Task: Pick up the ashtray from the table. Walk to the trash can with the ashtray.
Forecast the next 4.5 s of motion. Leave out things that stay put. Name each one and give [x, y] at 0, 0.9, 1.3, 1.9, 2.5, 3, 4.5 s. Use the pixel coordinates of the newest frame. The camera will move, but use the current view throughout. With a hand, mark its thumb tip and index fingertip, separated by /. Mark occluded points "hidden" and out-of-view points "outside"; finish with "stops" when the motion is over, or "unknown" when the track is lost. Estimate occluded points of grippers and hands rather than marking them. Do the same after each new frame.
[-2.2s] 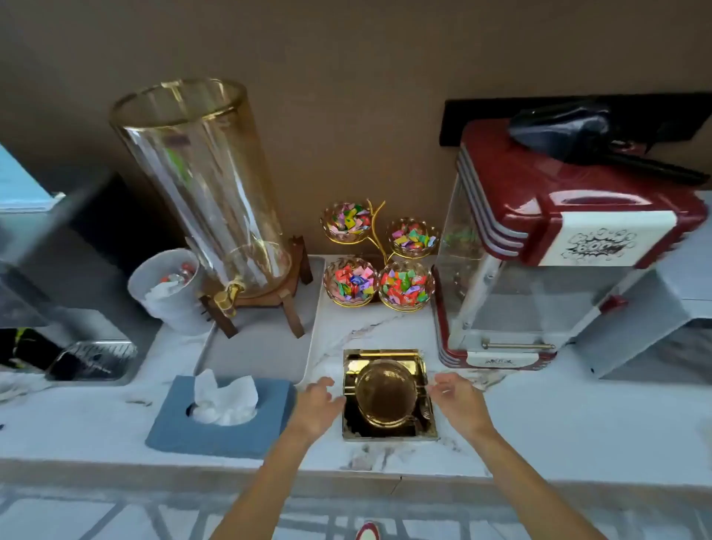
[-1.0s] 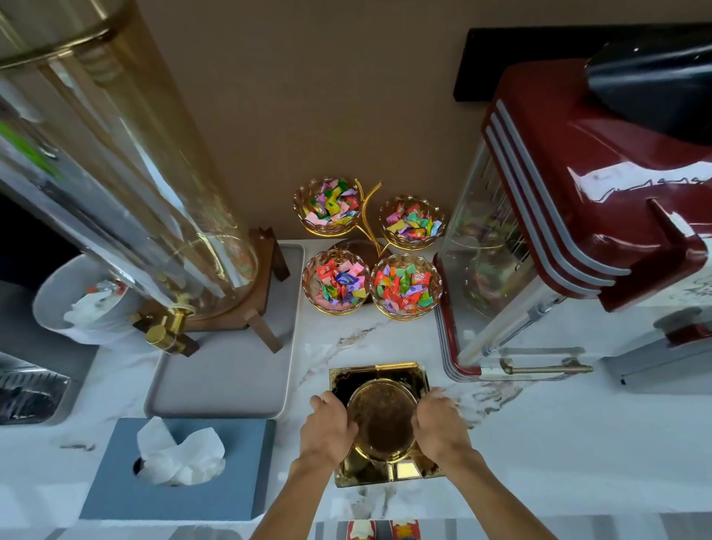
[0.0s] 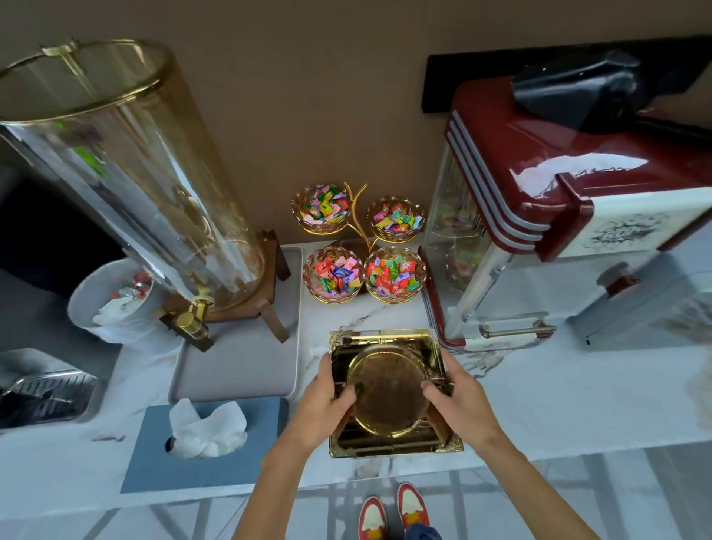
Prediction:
square gold glass ashtray: [390, 391] [638, 519] outside hidden hidden hidden hidden
left hand: [352, 384]/[346, 358] [573, 461]/[562, 393] outside unknown
right hand: [418, 380]/[429, 339] outside outside unknown

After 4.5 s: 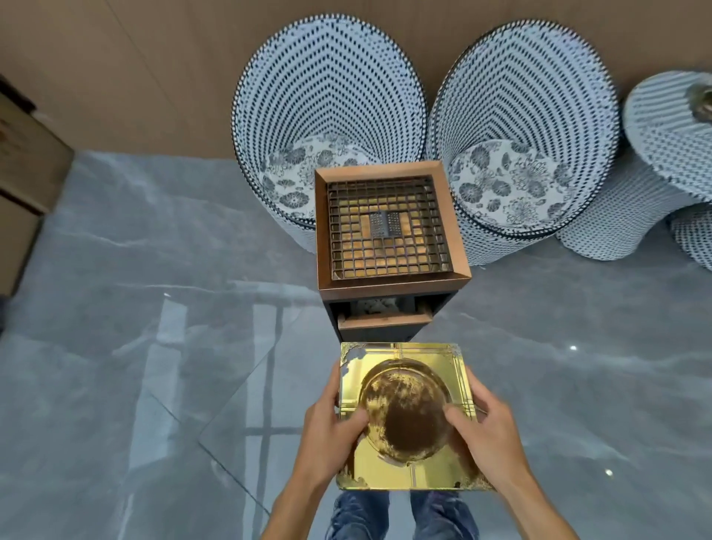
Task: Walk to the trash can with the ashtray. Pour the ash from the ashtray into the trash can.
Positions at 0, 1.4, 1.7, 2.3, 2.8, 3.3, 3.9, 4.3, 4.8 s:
square gold glass ashtray: [405, 414] [396, 340] [396, 333] [394, 329] [394, 330] [394, 338] [393, 329] [398, 339] [394, 334]
left hand: [361, 411]/[347, 357] [365, 333]/[352, 325] [367, 323]/[349, 317] [364, 313]/[355, 311] [365, 319]/[353, 317] [368, 329]/[352, 326] [367, 320]/[354, 317] [373, 334]/[360, 330] [368, 320]/[358, 322]
right hand: [440, 410]/[457, 367] [415, 325]/[414, 318] [413, 316]/[424, 305] [412, 303]/[421, 300] [412, 312]/[419, 310] [413, 326]/[421, 325] [412, 317]/[421, 318] [418, 331]/[419, 331] [415, 324]/[420, 327]

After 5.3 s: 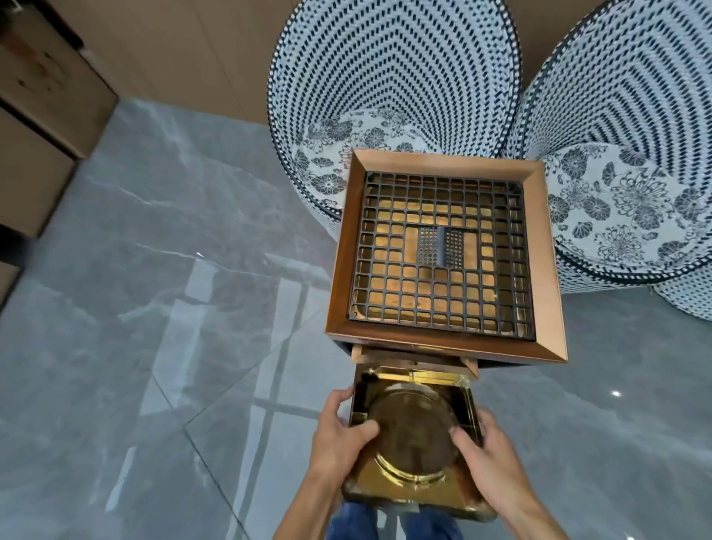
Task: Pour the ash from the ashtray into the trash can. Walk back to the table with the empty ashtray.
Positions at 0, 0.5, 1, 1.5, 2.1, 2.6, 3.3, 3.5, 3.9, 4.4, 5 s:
square gold glass ashtray: [414, 436] [371, 537] [306, 480] hidden hidden hidden hidden hidden hidden hidden hidden
left hand: [377, 431]/[362, 396] outside/[281, 475] [144, 492]/[54, 365] unknown
right hand: [449, 422]/[459, 403] [422, 526]/[441, 478] [433, 432]/[473, 345] unknown

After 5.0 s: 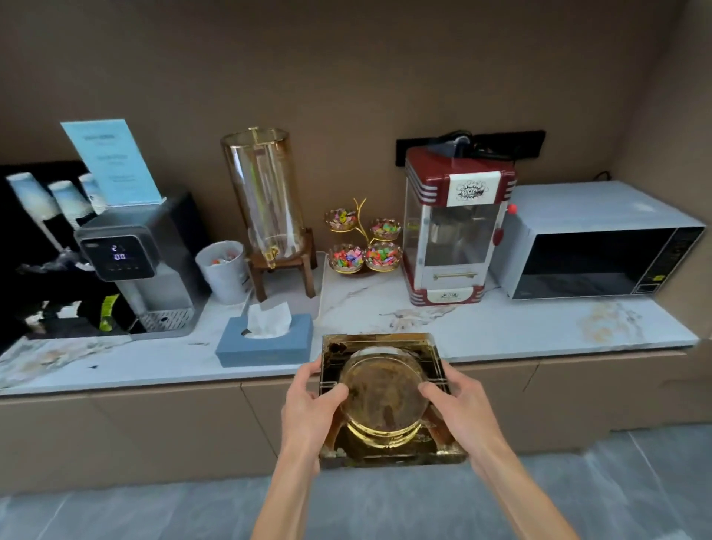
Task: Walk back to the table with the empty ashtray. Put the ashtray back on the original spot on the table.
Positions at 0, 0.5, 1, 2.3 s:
square gold glass ashtray: [385, 396] [401, 334] [370, 312] [368, 321]
left hand: [344, 387]/[327, 359] [371, 330]/[360, 312] [345, 308]/[339, 301] [351, 318]/[342, 318]
right hand: [421, 385]/[415, 356] [430, 323]/[432, 302] [391, 307]/[393, 288] [385, 316]/[394, 310]

